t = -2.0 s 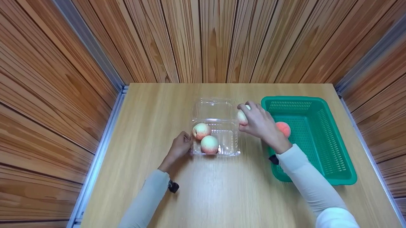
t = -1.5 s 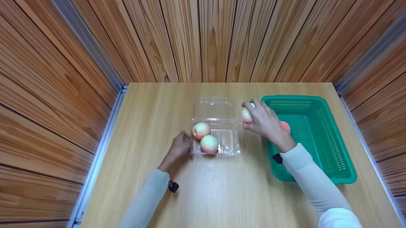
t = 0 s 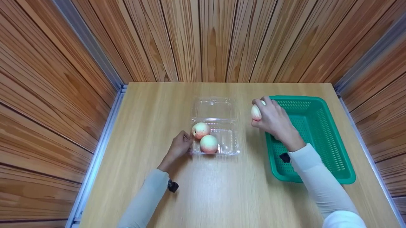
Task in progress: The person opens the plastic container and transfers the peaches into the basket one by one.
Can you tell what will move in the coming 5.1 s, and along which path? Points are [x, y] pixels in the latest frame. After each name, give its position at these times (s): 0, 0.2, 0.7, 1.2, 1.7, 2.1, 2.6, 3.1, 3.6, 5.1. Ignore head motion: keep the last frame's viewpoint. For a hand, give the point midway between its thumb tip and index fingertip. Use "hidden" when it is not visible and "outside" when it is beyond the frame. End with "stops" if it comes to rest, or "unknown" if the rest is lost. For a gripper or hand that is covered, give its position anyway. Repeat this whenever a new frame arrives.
pale cream-pink peach: [260, 111] [262, 111] [265, 111] [268, 111] [272, 111] [275, 111] [276, 111] [280, 111] [282, 110] [289, 112]
right hand: [256, 112] [258, 112] [262, 111] [264, 113] [269, 112] [271, 112] [273, 112] [276, 111] [278, 111] [285, 113]

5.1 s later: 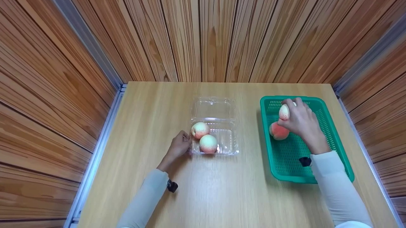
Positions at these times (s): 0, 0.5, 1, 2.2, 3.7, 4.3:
pale cream-pink peach: [288, 112] [291, 112] [293, 112] [296, 112] [300, 115] [302, 117]
right hand: [284, 113] [287, 113] [289, 113] [292, 113] [295, 114] [297, 116]

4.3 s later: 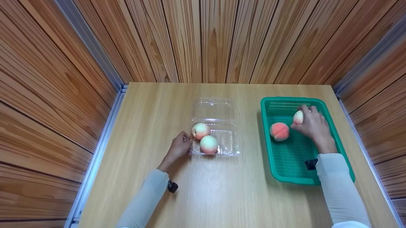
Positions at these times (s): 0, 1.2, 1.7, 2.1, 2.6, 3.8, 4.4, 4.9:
pale cream-pink peach: [303, 118] [305, 121] [306, 122] [305, 123] [304, 124] [300, 129] stops
right hand: [298, 117] [300, 120] [301, 120] [300, 122] [300, 123] [295, 128] stops

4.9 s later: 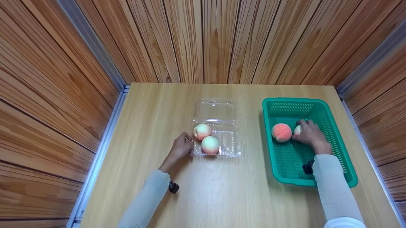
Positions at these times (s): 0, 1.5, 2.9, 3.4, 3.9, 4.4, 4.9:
right hand: [297, 130] [299, 127] [299, 120] [298, 118] [294, 117] [290, 116] [284, 115]

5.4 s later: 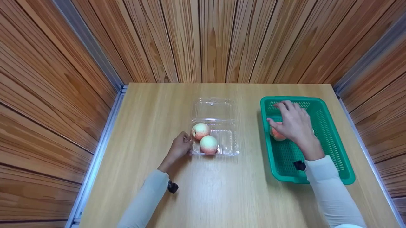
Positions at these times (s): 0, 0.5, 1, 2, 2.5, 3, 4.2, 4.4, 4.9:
right hand: [275, 113] [266, 114] [258, 117] [241, 119] [234, 121] [227, 123] [214, 131] [213, 133] [211, 137]

